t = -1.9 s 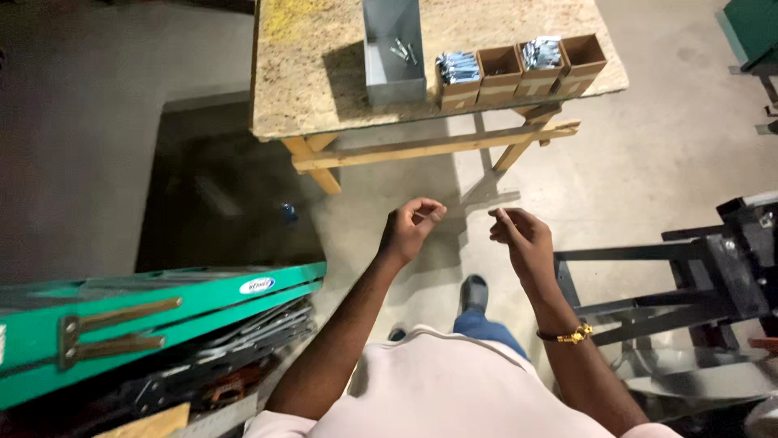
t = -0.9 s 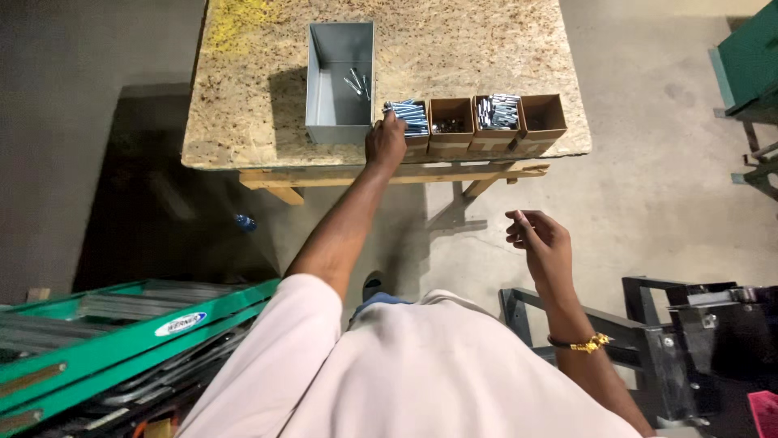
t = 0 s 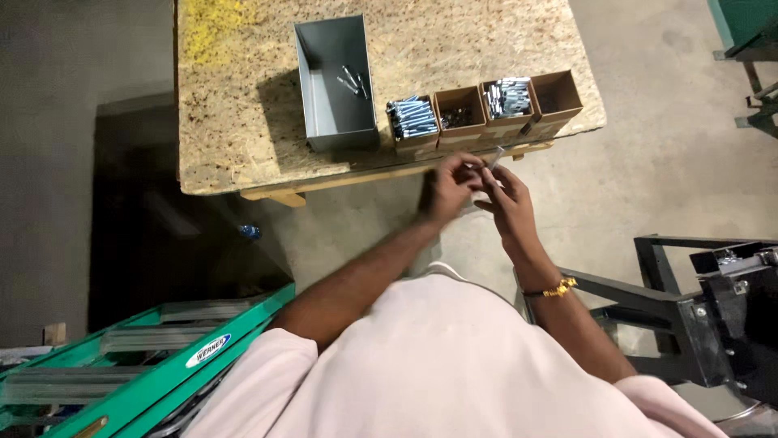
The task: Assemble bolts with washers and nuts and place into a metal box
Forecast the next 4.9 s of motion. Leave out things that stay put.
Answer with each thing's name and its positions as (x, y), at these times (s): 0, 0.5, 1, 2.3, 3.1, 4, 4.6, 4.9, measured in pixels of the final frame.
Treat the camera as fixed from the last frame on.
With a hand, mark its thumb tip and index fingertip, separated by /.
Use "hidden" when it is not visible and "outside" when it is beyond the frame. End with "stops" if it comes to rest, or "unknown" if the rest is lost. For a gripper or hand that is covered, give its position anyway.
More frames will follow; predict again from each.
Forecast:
silver threaded bolt: (494, 161) (550, 181) (628, 204) (651, 196) (584, 181) (584, 191) (582, 179) (587, 183)
flat metal washer: hidden hidden hidden hidden (589, 162) (590, 193) (587, 205) (585, 209)
left hand: (477, 175)/(478, 166) (501, 164)/(495, 160) (544, 116)/(550, 118) (547, 94)/(544, 95) (577, 175)/(589, 166) (580, 198)/(596, 192) (574, 194)/(578, 191) (594, 220)/(611, 218)
right hand: (484, 170)/(480, 167) (548, 184)/(530, 187) (632, 205)/(626, 206) (658, 200)/(646, 193) (587, 176)/(577, 155) (603, 181)/(572, 171) (588, 178)/(574, 179) (590, 174)/(574, 180)

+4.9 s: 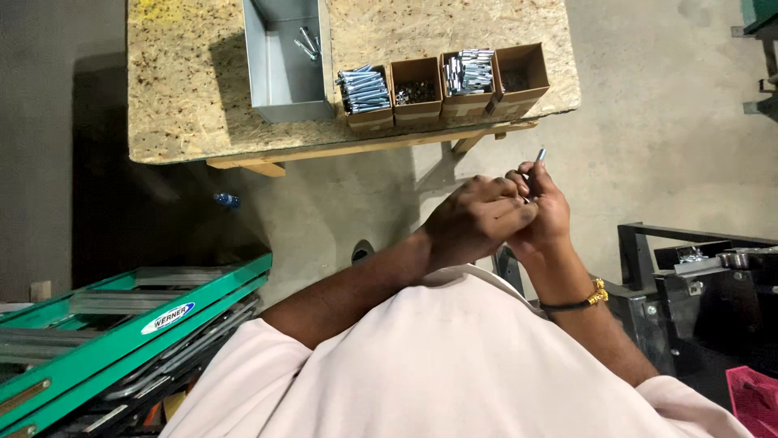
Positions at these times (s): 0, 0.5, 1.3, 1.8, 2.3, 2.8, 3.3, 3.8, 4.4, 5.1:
silver threaded bolt: (535, 172) (536, 187) (517, 163) (491, 167) (528, 189) (562, 205) (579, 209) (585, 204) (584, 209) (556, 194)
silver metal sleeve: hidden hidden (490, 116) (472, 137) (525, 182) (560, 200) (577, 205) (583, 201) (582, 206) (554, 189)
left hand: (521, 216)/(537, 215) (476, 86)/(479, 87) (493, 124)/(502, 107) (485, 158)/(481, 135) (516, 189)/(512, 120) (408, 84)/(418, 86) (407, 84)/(407, 90) (412, 83)/(413, 87) (415, 92)/(423, 89) (433, 100)/(444, 98)
right hand: (539, 162)/(521, 167) (535, 177)/(512, 176) (519, 160)/(499, 144) (499, 157)/(476, 156) (538, 164)/(522, 187) (562, 187)/(555, 199) (588, 189)/(572, 204) (592, 187)/(577, 202) (591, 192)/(583, 208) (563, 178)/(552, 195)

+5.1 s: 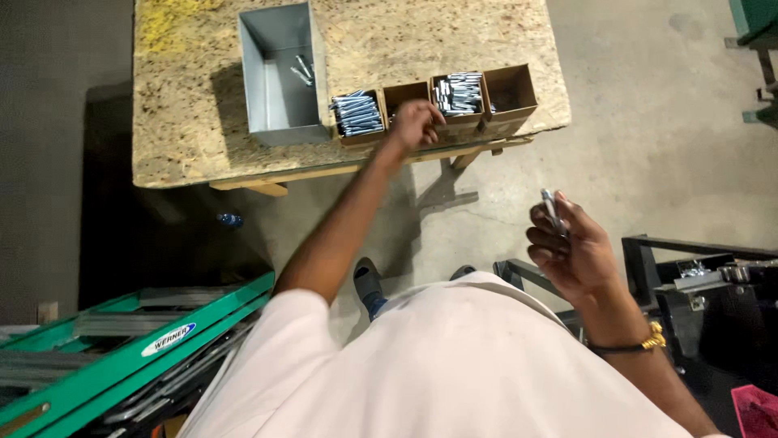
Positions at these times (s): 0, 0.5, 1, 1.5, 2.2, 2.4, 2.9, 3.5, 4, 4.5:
silver threaded bolt: (554, 214) (448, 180) (409, 192) (413, 205) (420, 201) (412, 208) (402, 237) hidden hidden hidden
silver metal sleeve: (552, 209) (445, 173) (404, 186) (408, 201) (418, 199) (412, 208) hidden hidden hidden hidden
small hex nut: hidden hidden hidden (370, 191) (396, 208) (350, 225) (352, 239) hidden hidden hidden
left hand: (430, 121)/(441, 119) (459, 233)/(456, 222) (412, 237)/(413, 228) (366, 195)/(364, 191) (399, 212)/(400, 207) (372, 225)/(372, 210) (368, 232)/(376, 192) (389, 257)/(413, 217) (399, 255)/(425, 219) (405, 241)/(395, 235)
right hand: (560, 197)/(550, 215) (462, 176)/(449, 196) (416, 182)/(408, 205) (417, 196)/(398, 210) (427, 194)/(404, 189) (420, 206)/(401, 201) (407, 230)/(393, 241) (416, 238)/(433, 256) (418, 240)/(435, 250) (417, 229)/(431, 246)

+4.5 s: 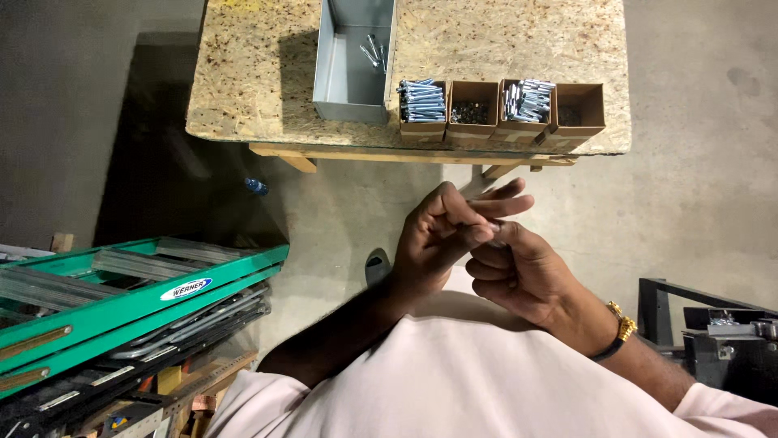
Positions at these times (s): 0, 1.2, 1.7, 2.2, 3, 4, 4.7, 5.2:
silver threaded bolt: hidden (490, 237) (497, 243) (519, 284) (406, 373) (431, 392) (432, 401) (409, 419)
flat metal washer: hidden (489, 235) (495, 242) (496, 289) (385, 370) (408, 386) (413, 402) (398, 416)
silver metal sleeve: hidden hidden hidden (530, 281) (413, 374) (440, 393) (442, 403) (422, 419)
small hex nut: hidden (486, 231) (490, 244) (496, 302) (348, 404) (381, 425) outside outside
left hand: (498, 233)/(487, 226) (495, 247)/(487, 225) (501, 259)/(484, 246) (503, 315)/(491, 293) (354, 424)/(350, 420) (386, 433)/(379, 413) outside outside
right hand: (489, 227)/(498, 245) (499, 228)/(490, 245) (503, 244)/(501, 255) (501, 289)/(498, 285) (378, 383)/(379, 361) (429, 395)/(430, 376) (429, 402)/(443, 398) (413, 414)/(438, 417)

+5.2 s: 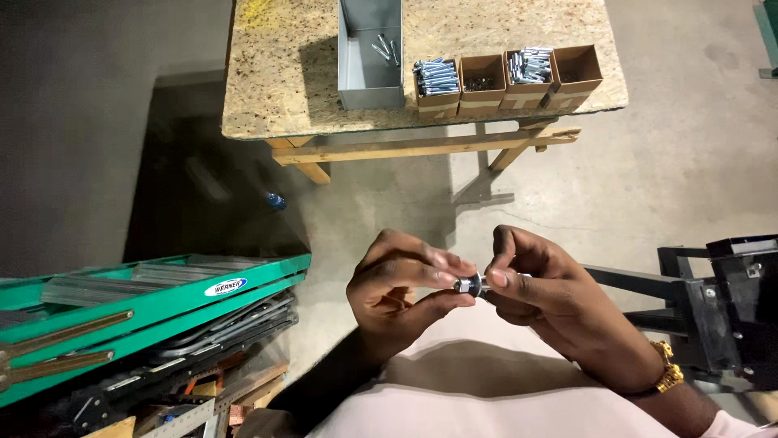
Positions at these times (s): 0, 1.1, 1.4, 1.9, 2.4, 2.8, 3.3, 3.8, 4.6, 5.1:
silver threaded bolt: (485, 285) (485, 285) (481, 289) (485, 283) (484, 271) (480, 272) (477, 270) (488, 251) (485, 252) (487, 244)
flat metal washer: (475, 285) (475, 285) (467, 286) (476, 283) (469, 271) (466, 271) (465, 270) (469, 251) (464, 248) (471, 246)
silver metal sleeve: (497, 282) (490, 285) (486, 288) (491, 280) (497, 271) (489, 273) (490, 268) (498, 252) (495, 253) (495, 246)
small hex nut: (463, 286) (465, 287) (459, 288) (469, 283) (462, 271) (458, 272) (456, 270) (461, 251) (462, 246) (463, 243)
left hand: (475, 302)/(448, 279) (461, 305)/(447, 280) (467, 307)/(443, 272) (460, 297)/(450, 276) (458, 295)/(447, 259) (459, 286)/(449, 258) (465, 280)/(439, 257) (459, 251)/(446, 274) (460, 257)/(466, 252) (458, 241)/(467, 250)
right hand: (489, 275)/(510, 282) (493, 272)/(508, 277) (487, 280)/(504, 282) (491, 273)/(507, 279) (487, 264)/(506, 268) (483, 264)/(502, 266) (480, 263)/(499, 270) (480, 254)/(504, 255) (483, 250)/(494, 250) (494, 239)/(506, 243)

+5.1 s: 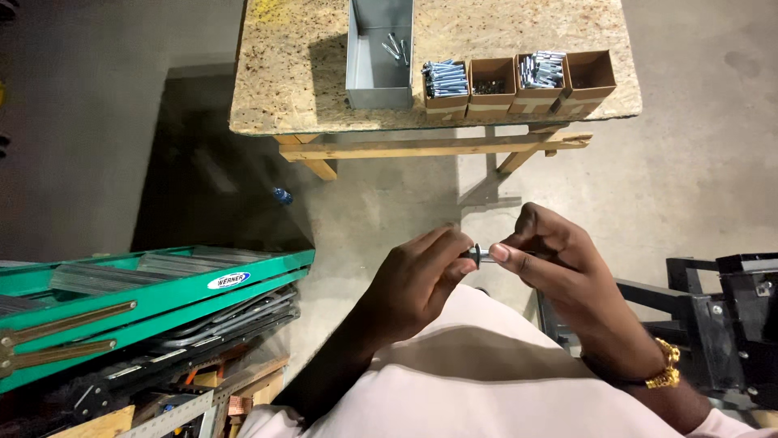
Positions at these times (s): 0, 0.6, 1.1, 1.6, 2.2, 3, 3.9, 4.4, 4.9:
silver threaded bolt: (492, 255) (487, 259) (487, 259) (498, 252) (497, 256) (530, 258) (392, 97) (389, 89) (386, 82)
flat metal washer: (477, 255) (469, 259) (464, 260) (473, 249) (472, 255) (506, 256) (385, 97) hidden hidden
silver metal sleeve: (501, 257) (495, 260) (496, 259) (508, 253) (500, 256) (543, 259) (398, 98) (392, 89) (387, 80)
small hex nut: (468, 254) (462, 258) (465, 253) (468, 247) (482, 251) (499, 255) (381, 97) hidden hidden
left hand: (463, 253)/(472, 261) (463, 260)/(465, 260) (459, 248)/(460, 260) (465, 250)/(468, 252) (469, 247)/(470, 257) (518, 266)/(520, 246) (388, 101)/(386, 96) (383, 87)/(386, 88) (439, 75)/(436, 71)
right hand: (499, 251)/(512, 254) (494, 250)/(507, 254) (491, 256)/(505, 260) (495, 248)/(500, 250) (505, 252)/(500, 250) (532, 266)/(530, 258) (556, 215)/(547, 214) (565, 210)/(548, 217) (574, 184)/(557, 193)

